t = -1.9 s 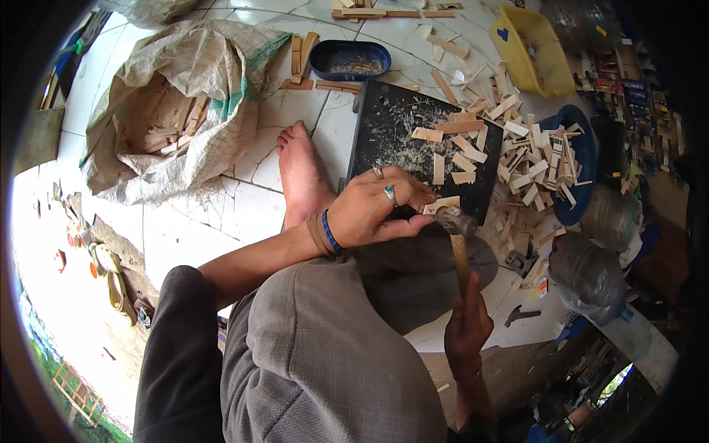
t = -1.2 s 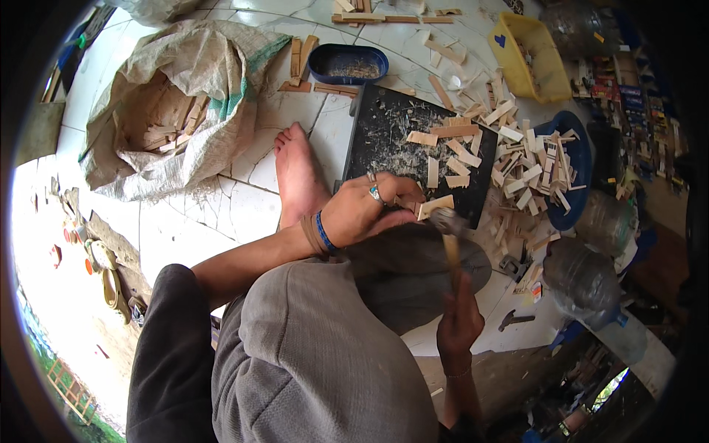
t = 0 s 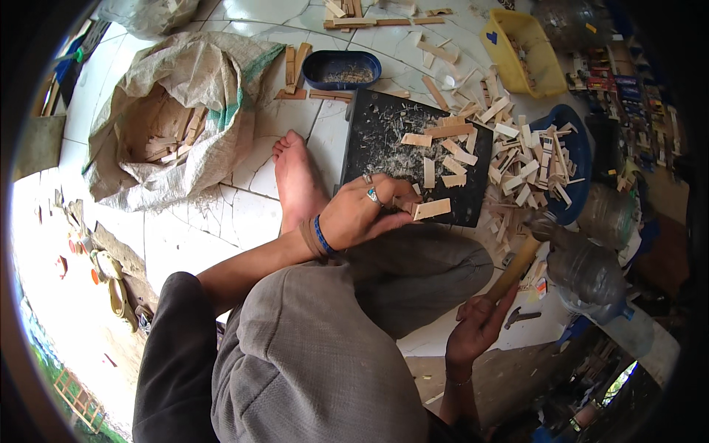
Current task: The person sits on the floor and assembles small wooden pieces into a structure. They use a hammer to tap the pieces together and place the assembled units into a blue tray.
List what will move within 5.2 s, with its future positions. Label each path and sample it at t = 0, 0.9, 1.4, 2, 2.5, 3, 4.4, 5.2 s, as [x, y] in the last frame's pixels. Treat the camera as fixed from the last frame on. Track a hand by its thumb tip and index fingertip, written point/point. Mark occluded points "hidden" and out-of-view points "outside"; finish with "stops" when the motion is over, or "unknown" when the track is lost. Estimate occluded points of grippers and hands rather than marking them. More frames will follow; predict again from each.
wooden-handled hammer: [518, 264] [515, 317] [482, 224] [488, 207] stops
assembled wooden slat unit: [431, 208] [427, 210] [433, 210] [460, 249] [446, 264] [446, 259] hidden hidden
brown wooden slat: [449, 131] [449, 131] [449, 131] [449, 131] [449, 131] [449, 131] [449, 131] [478, 129]
left hand: [406, 220]/[407, 194] [404, 221]/[414, 202] [412, 222]/[429, 197] [434, 260]/[476, 234] [425, 264]/[464, 245] [424, 258]/[457, 240] [384, 161]/[392, 151] [457, 132]/[471, 112]
right hand: [475, 300]/[500, 275] [463, 311]/[488, 292] [469, 264]/[487, 245] [483, 259]/[465, 241] [468, 260]/[450, 253] [467, 255]/[452, 253] [473, 184]/[485, 171] [450, 190]/[458, 171]

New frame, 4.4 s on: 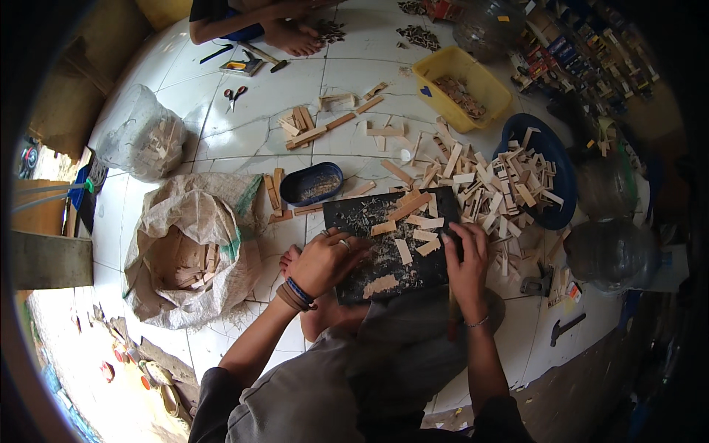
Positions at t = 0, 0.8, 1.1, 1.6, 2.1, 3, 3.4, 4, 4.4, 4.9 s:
brown wooden slat: [409, 206] [426, 196] [362, 201] [338, 243] [353, 253] [362, 260] [366, 271] [357, 266] [363, 275] [364, 281]
short tan wooden slat: [419, 220] [419, 220] [419, 220] [419, 224] [395, 239] [387, 281] [390, 283] [387, 274] stops
left hand: [363, 254]/[366, 244] [413, 206]/[418, 183] [370, 214]/[377, 206] [353, 246]/[357, 235] [376, 254]/[377, 233] [375, 266]/[390, 262] [383, 279]/[395, 272] [382, 269]/[389, 267] [387, 279]/[397, 277] [385, 288]/[388, 269]
right hand: [450, 241]/[456, 224] [432, 254]/[433, 235] [439, 235]/[443, 218] [432, 231]/[431, 220] [406, 248]/[405, 238] [392, 280]/[401, 262] [391, 283]/[405, 269] [383, 293]/[395, 256] [387, 295]/[396, 262] [380, 302]/[394, 256]

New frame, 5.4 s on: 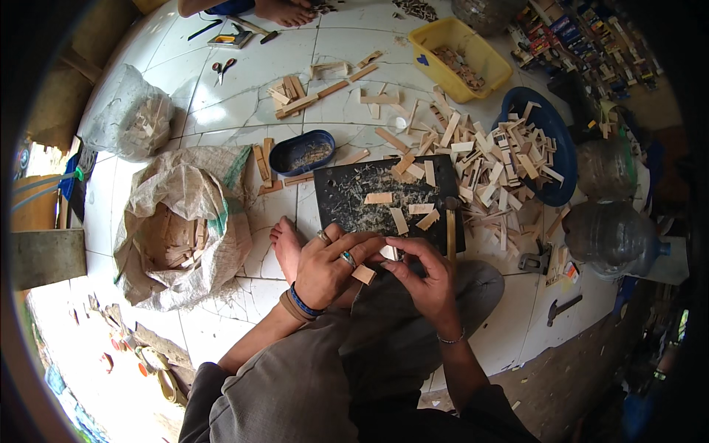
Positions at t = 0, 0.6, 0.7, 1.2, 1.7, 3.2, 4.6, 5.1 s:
brown wooden slat: [363, 274] [361, 262] [360, 260] [359, 256] [353, 249] [331, 238] [293, 226] [331, 239]
short tan wooden slat: [389, 253] [374, 244] [373, 241] [368, 237] [368, 234] [363, 238] [324, 223] [364, 233]
short pale wooden slat: [430, 173] [430, 173] [430, 173] [430, 178] [429, 185] [372, 237] [375, 223] [391, 216]
left hand: [369, 263]/[381, 237] [357, 262]/[369, 236] [354, 262]/[368, 235] [357, 260]/[369, 229] [358, 255]/[368, 226] [361, 239]/[368, 236] [314, 224]/[328, 211] [358, 241]/[363, 222]
right hand: [387, 267]/[390, 242] [425, 194]/[434, 173] [428, 180]/[435, 163] [423, 180]/[428, 174] [434, 194]/[437, 187] [378, 253]/[378, 242] [377, 247]/[375, 228] [367, 257]/[378, 237]

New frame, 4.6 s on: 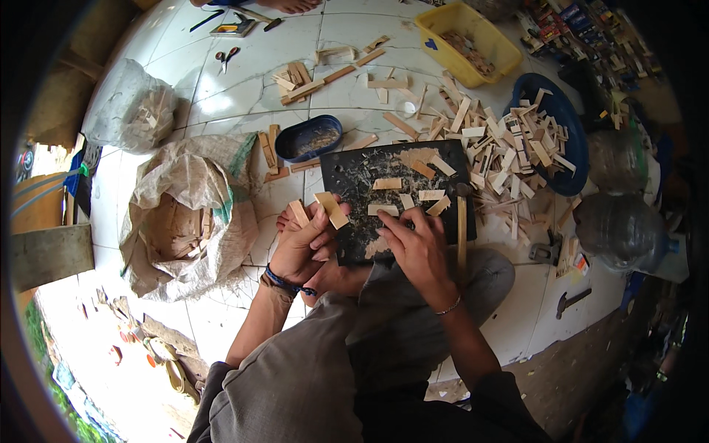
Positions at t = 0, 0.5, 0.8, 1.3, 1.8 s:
brown wooden slat: [299, 213] [339, 226] [327, 214] [374, 212] [387, 229]
short tan wooden slat: [331, 209] [373, 220] [392, 237] [403, 225] [399, 229]
short pale wooden slat: [383, 209] [400, 202] stops
left hand: [320, 211]/[335, 198] [366, 228]/[371, 209] [322, 190]/[340, 179] [374, 224]/[377, 200] [381, 242]/[385, 217]
right hand: [385, 234]/[383, 215] [376, 244]/[387, 224] [396, 246]/[398, 227] [410, 235]/[405, 220] [412, 228]/[406, 221]

